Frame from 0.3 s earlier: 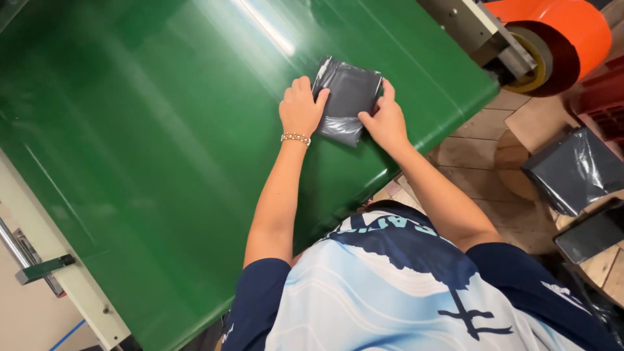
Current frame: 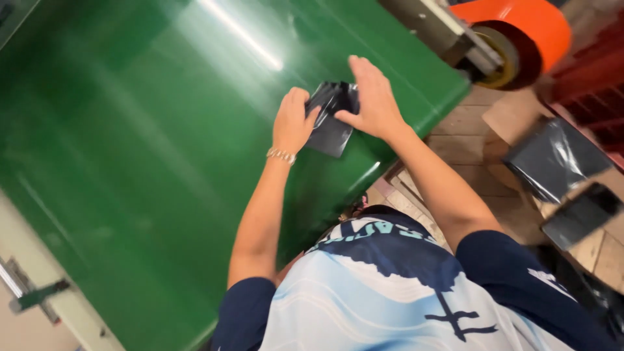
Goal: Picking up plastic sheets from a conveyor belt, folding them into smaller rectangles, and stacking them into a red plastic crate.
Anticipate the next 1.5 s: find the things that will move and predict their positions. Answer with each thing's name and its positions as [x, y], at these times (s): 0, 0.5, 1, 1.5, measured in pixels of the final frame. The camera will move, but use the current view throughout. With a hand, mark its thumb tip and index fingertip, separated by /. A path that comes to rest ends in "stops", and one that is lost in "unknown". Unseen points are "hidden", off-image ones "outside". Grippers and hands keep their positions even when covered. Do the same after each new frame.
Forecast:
folded black plastic sheet: [331, 119] [418, 181] [553, 182] [544, 158]
left hand: [316, 107]/[308, 105] [422, 165]/[418, 137] [522, 166]/[515, 151] [529, 142]/[518, 128]
right hand: [336, 114]/[351, 60] [433, 175]/[443, 162] [578, 187]/[598, 182] [560, 169]/[575, 165]

